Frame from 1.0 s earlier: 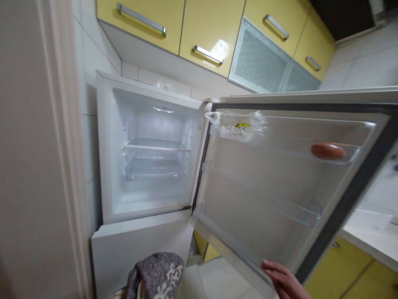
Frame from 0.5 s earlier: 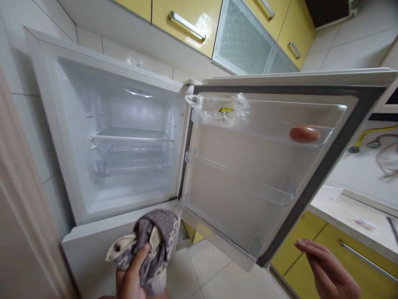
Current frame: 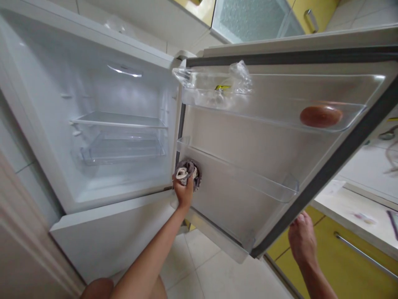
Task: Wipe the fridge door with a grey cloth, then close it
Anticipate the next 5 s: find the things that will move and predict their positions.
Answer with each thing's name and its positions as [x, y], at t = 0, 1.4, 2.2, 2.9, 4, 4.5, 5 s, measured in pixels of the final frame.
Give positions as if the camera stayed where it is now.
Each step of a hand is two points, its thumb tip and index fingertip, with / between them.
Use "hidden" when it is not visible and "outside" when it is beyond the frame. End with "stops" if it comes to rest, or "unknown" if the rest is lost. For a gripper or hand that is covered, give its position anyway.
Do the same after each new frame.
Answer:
grey patterned cloth: [188, 174] [247, 208] [220, 220] [185, 179] [167, 155] [193, 182] [229, 221]
white upper fridge door: hidden [249, 138] hidden hidden hidden [255, 158] [254, 149]
left hand: [189, 175]/[182, 171] [256, 227]/[263, 222] [211, 218]/[220, 219] [176, 182]/[180, 174] [162, 159]/[155, 157] unknown

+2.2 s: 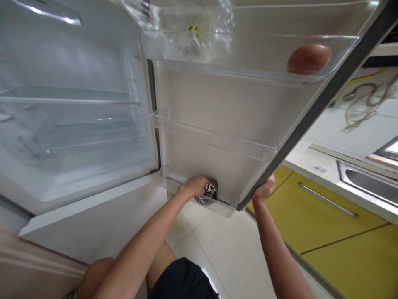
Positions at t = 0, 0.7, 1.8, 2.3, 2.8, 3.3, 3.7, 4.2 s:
grey patterned cloth: [208, 190] [169, 158] [140, 133] [174, 158] [215, 189] [163, 106] [230, 114] [260, 120]
white upper fridge door: hidden hidden hidden [238, 127] [237, 117] [235, 126] [231, 131] [232, 132]
left hand: [200, 190]/[209, 189] [159, 163]/[163, 153] [134, 138]/[124, 137] unknown

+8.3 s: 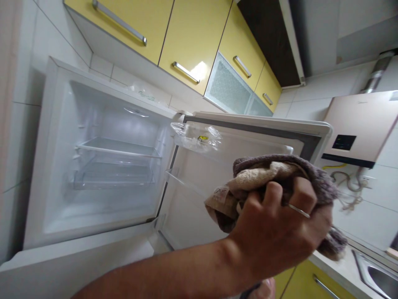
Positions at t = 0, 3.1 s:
grey patterned cloth: [274, 189] [226, 261]
left hand: [304, 214]/[318, 198] [225, 275]/[231, 247]

